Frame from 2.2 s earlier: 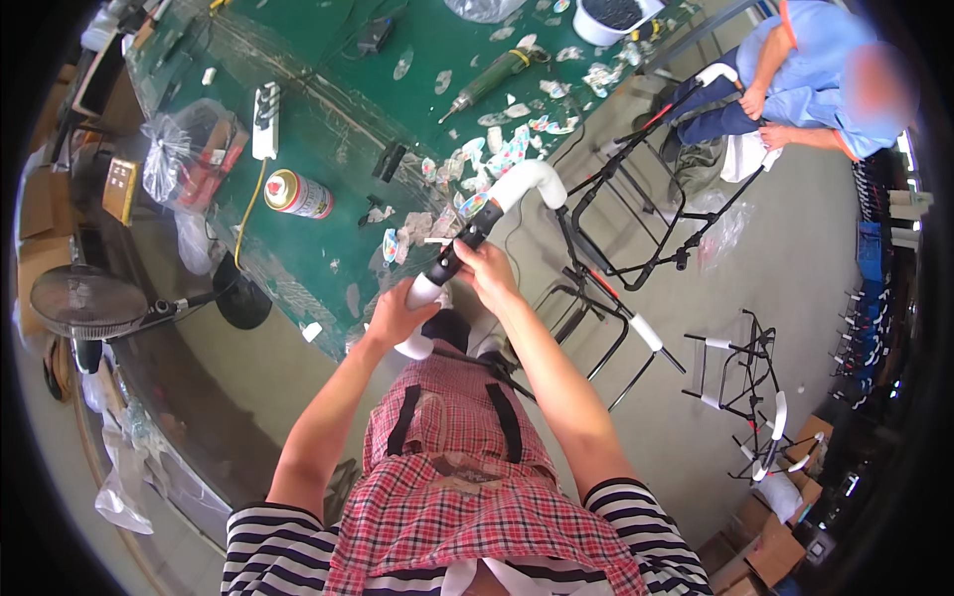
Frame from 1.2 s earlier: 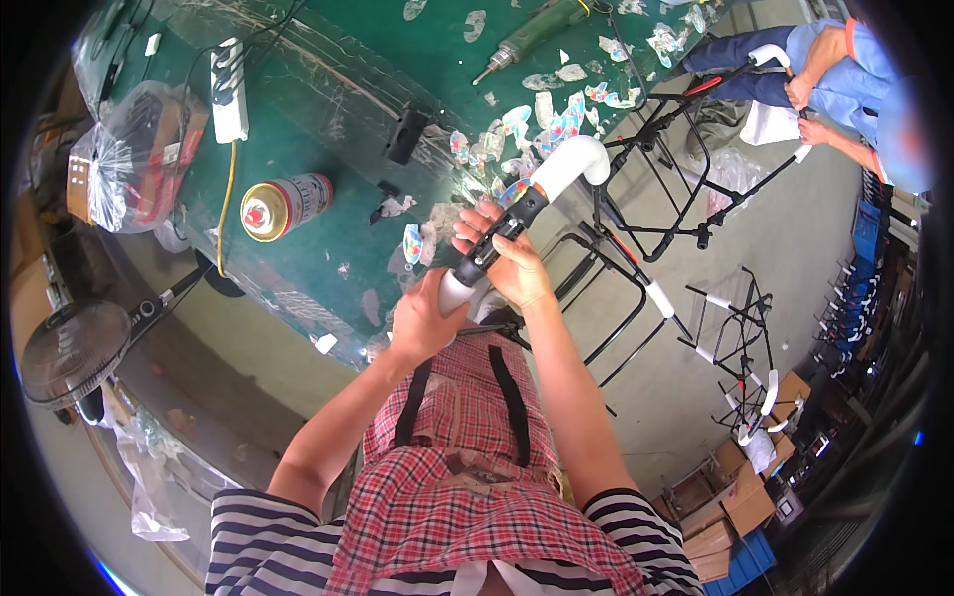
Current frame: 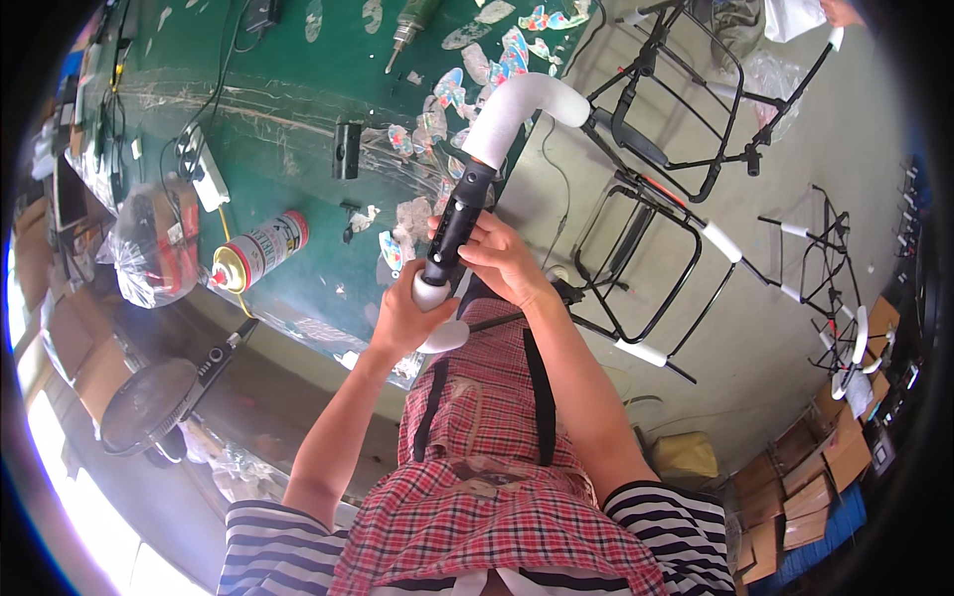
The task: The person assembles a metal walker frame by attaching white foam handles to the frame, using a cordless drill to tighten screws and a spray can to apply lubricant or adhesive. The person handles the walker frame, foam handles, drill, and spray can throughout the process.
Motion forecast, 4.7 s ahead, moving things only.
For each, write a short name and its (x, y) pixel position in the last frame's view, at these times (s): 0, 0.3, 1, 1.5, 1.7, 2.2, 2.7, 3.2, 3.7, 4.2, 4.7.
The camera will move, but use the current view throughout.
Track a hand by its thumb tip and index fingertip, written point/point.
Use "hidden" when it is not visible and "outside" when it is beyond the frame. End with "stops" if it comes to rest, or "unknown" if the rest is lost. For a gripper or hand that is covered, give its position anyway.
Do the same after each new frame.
small black plastic piece: (350, 206) (350, 206) (350, 206) (350, 206) (350, 206) (345, 223) (345, 223) (345, 232) (457, 302) (485, 270) (496, 242)
left hand: (455, 304)/(430, 267) (445, 267)/(426, 225) (460, 247)/(448, 224) (357, 242)/(341, 228) (358, 220)/(341, 213) (354, 216)/(345, 216) (356, 216)/(344, 216) (359, 222)/(345, 222) (460, 324)/(447, 310) (460, 293)/(446, 268) (364, 229)/(343, 215)
right hand: (463, 252)/(447, 211) (473, 244)/(464, 203) (453, 220)/(440, 198) (449, 195)/(462, 204) (453, 203)/(468, 217) (447, 199)/(464, 211) (447, 196)/(465, 210) (466, 207)/(452, 180) (472, 313)/(463, 297) (497, 275)/(483, 264) (506, 249)/(495, 236)

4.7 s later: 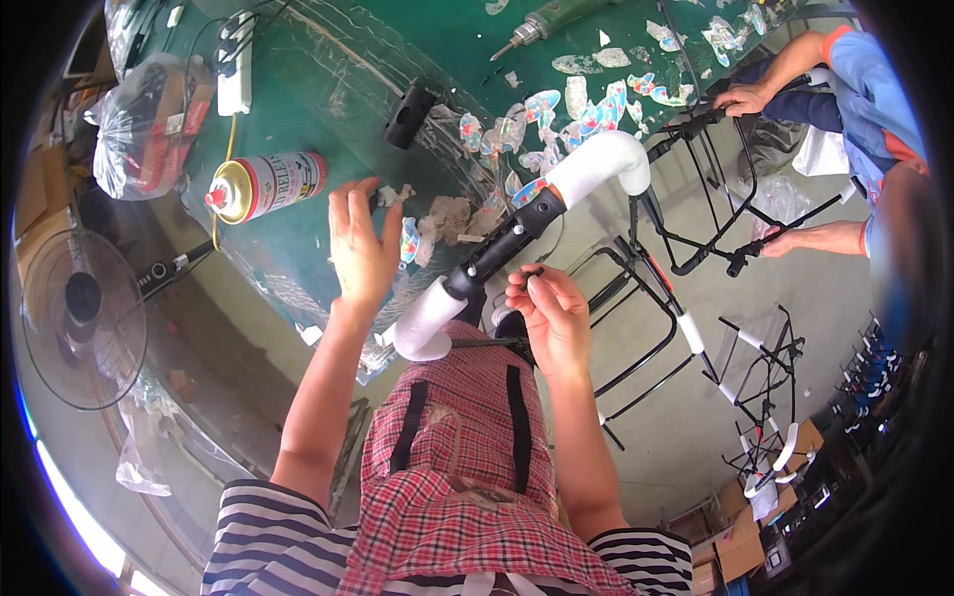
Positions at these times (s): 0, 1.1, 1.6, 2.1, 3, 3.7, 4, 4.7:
spray can with red nozzle: (268, 185) (268, 185) (268, 185) (268, 185) (298, 318) (467, 395) (455, 327) (475, 305)
left hand: (390, 206)/(374, 182) (417, 242)/(414, 219) (408, 246)/(404, 227) (399, 261)/(392, 241) (325, 356)/(244, 248) (444, 376)/(469, 295) (494, 325)/(479, 243) (498, 302)/(495, 232)
right hand: (536, 284)/(528, 266) (511, 262)/(514, 258) (508, 263)/(512, 256) (509, 258)/(505, 242) (526, 252)/(510, 226) (508, 262)/(500, 237) (502, 264)/(498, 241) (496, 264)/(490, 236)

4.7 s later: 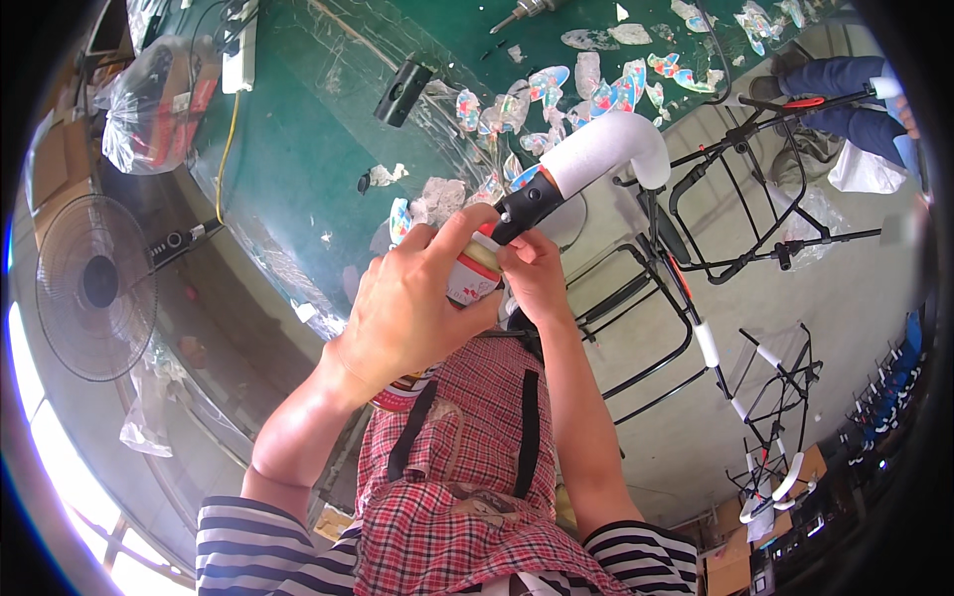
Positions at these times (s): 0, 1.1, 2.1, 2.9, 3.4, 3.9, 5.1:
spray can with red nozzle: (453, 298) (429, 325) (256, 170) stops
black plastic handle cover: (402, 92) (402, 92) (402, 92) (402, 92) (416, 80) (366, 141) (384, 176)
small black plastic piece: (364, 182) (364, 182) (364, 182) hidden hidden hidden (362, 208)
left hand: (479, 298)/(481, 220) (450, 333)/(444, 258) (270, 174)/(191, 179) (435, 166)/(428, 153) (410, 102)/(408, 63) (379, 163)/(354, 138) (361, 215)/(362, 195)
right hand: (490, 254)/(488, 223) (496, 255)/(496, 228) (517, 259)/(513, 219) (508, 256)/(505, 222) (510, 258)/(505, 227) (510, 254)/(507, 222) (515, 255)/(510, 215)

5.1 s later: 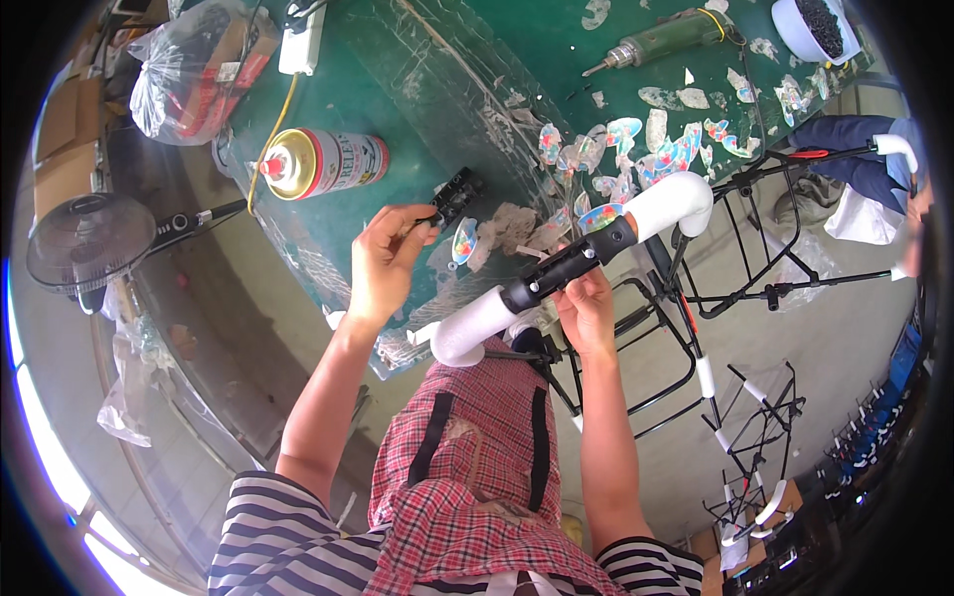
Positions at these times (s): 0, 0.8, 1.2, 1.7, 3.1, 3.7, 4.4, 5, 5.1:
black plastic handle cover: (455, 195) (455, 195) (456, 204) (472, 216) (585, 352) (599, 318) (592, 304) stops
left hand: (426, 229)/(427, 208) (449, 217)/(457, 210) (459, 229)/(439, 186) (458, 246)/(467, 220) (553, 381)/(574, 359) (563, 290)/(558, 243) (564, 291)/(564, 261) stops
right hand: (573, 286)/(566, 247) (575, 286)/(565, 250) (575, 288)/(565, 251) (572, 286)/(566, 248) (602, 375)/(586, 322) (612, 327)/(609, 295) (597, 317)/(601, 299) stops

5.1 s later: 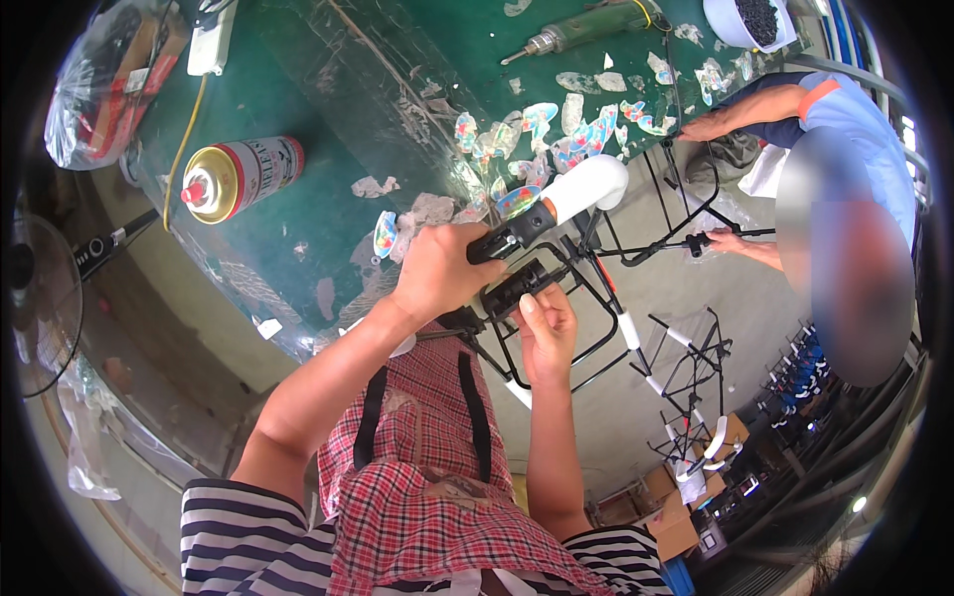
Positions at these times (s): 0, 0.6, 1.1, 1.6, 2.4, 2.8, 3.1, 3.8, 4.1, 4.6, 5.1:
black plastic handle cover: (514, 288) (509, 280) (504, 273) (502, 261) (502, 260) (496, 260) (495, 263) (503, 272) stops
left hand: (492, 267)/(487, 243) (484, 267)/(478, 246) (488, 267)/(491, 240) (486, 301)/(479, 230) (485, 289)/(478, 234) (483, 286)/(474, 238) (482, 292)/(477, 240) (483, 268)/(488, 240) stops
right hand: (524, 300)/(526, 280) (513, 293)/(516, 276) (503, 272)/(509, 281) (495, 259)/(501, 259) (495, 258)/(495, 248) (500, 256)/(496, 246) (505, 253)/(497, 244) (497, 272)/(505, 253) (508, 284)/(513, 252) stops

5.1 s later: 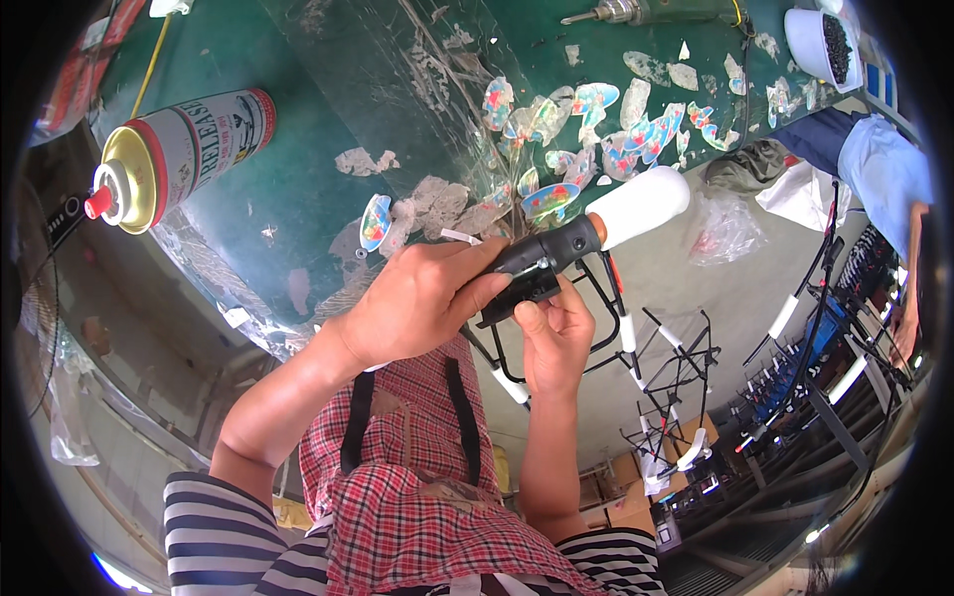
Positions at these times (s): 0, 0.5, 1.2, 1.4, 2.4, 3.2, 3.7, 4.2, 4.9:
black metal frame with white foam handle: (522, 258) (523, 259) (517, 256) (513, 254) (503, 242) (478, 243) (479, 232) (467, 234) (484, 235)
black plastic handle cover: (520, 295) (523, 283) (522, 272) (517, 265) (492, 261) (465, 262) hidden hidden hidden
left hand: (495, 286)/(504, 241) (492, 295)/(501, 240) (497, 304)/(493, 245) (489, 299)/(483, 248) (474, 282)/(457, 240) (464, 294)/(445, 258) (450, 280)/(436, 241) (446, 276)/(424, 219) (453, 288)/(461, 254)
right hand: (516, 307)/(531, 259) (512, 289)/(529, 264) (508, 281)/(518, 248) (508, 275)/(510, 238) (520, 271)/(506, 214) (509, 271)/(487, 208) (520, 274)/(491, 214) (506, 281)/(471, 233) (513, 269)/(483, 216)

